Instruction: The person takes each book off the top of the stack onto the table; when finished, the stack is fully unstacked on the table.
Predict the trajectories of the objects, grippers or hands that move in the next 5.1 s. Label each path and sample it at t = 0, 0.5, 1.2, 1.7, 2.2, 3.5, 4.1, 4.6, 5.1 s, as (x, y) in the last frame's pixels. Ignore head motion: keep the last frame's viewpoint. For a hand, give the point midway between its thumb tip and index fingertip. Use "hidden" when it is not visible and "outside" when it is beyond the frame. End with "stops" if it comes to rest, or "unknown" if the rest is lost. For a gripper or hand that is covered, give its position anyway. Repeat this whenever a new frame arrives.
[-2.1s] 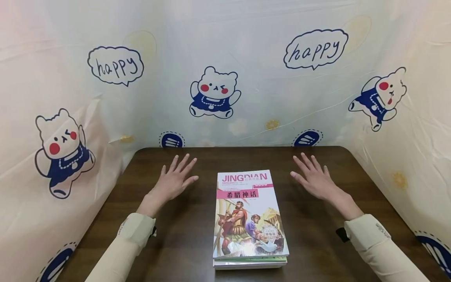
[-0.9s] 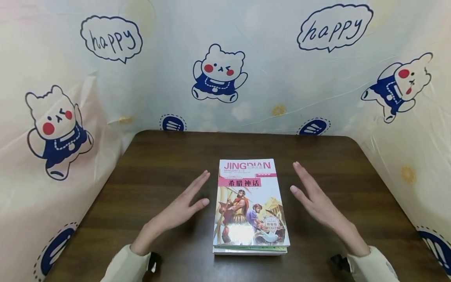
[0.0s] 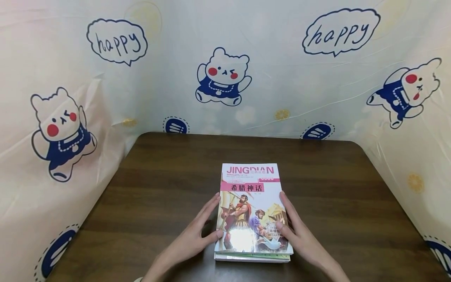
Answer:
pink and white Greek myths book: (252, 204) (252, 205) (243, 206) (240, 205) (233, 206) (226, 201) (214, 189) (204, 174) (181, 158)
left hand: (215, 215) (218, 217) (210, 213) (206, 207) (199, 208) (189, 205) (178, 194) (168, 177) (147, 160)
right hand: (273, 208) (273, 206) (265, 208) (266, 208) (267, 208) (268, 216) (268, 220) stops

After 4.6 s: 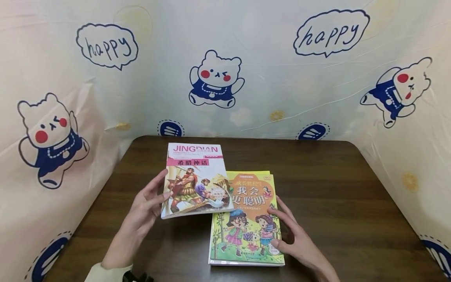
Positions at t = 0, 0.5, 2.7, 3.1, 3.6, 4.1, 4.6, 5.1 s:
pink and white Greek myths book: (196, 177) (173, 161) (158, 157) stops
left hand: (160, 181) (139, 164) (136, 159) (140, 157) (152, 142) (181, 154) (205, 207) (213, 217)

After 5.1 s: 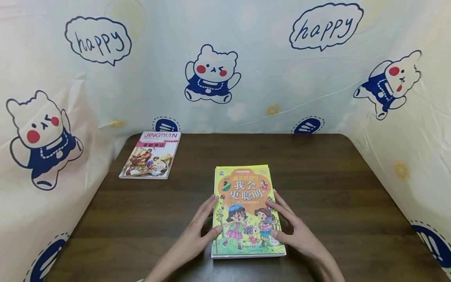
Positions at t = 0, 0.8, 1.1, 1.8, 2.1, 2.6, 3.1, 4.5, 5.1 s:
green and orange children's book: (246, 208) (238, 209) (238, 208) (234, 207) (231, 206) (231, 206) (222, 188) (186, 135) (193, 144)
left hand: (214, 212) (210, 212) (209, 209) (202, 205) (198, 206) (198, 206) (188, 189) (157, 136) (167, 141)

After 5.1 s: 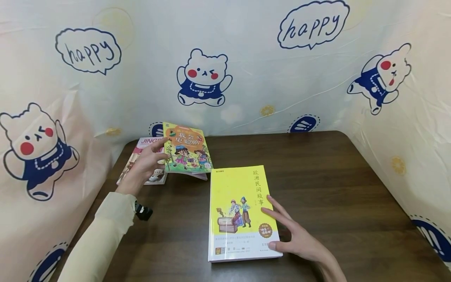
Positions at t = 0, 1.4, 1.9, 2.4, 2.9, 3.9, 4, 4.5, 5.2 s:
green and orange children's book: (187, 147) (189, 156) (189, 156) (177, 155) stops
left hand: (161, 146) (168, 159) (167, 156) (179, 165) (201, 195) (209, 221) (209, 222) (207, 222) (205, 212)

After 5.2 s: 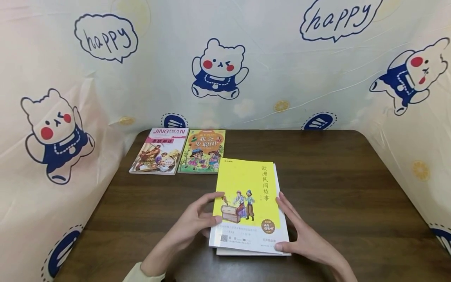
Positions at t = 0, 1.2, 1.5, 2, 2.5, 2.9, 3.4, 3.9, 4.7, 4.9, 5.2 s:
yellow folk tales book: (247, 204) (230, 185) (230, 171) (233, 147) (242, 133) (245, 131) (246, 140) (247, 144) stops
left hand: (217, 207) (202, 184) (201, 171) (204, 148) (216, 133) (222, 130) (228, 137) (227, 147) (225, 143) (223, 145) (225, 151)

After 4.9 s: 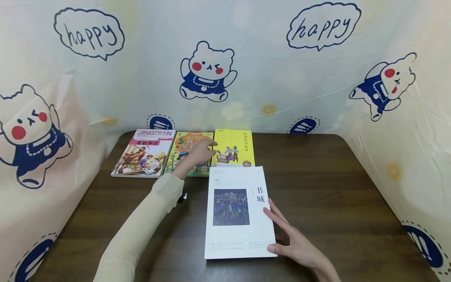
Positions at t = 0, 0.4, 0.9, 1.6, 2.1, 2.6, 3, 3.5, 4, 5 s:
white book with dark picture: (239, 209) (239, 209) (239, 209) (239, 209) (245, 211) (250, 215) (259, 215) (270, 210) (277, 197) (297, 177)
left hand: (211, 147) (214, 153) (202, 197) (205, 212) stops
right hand: (260, 228) (259, 228) (258, 228) (255, 217) (261, 220) (268, 223) (278, 222) (292, 217) (299, 202) (316, 179)

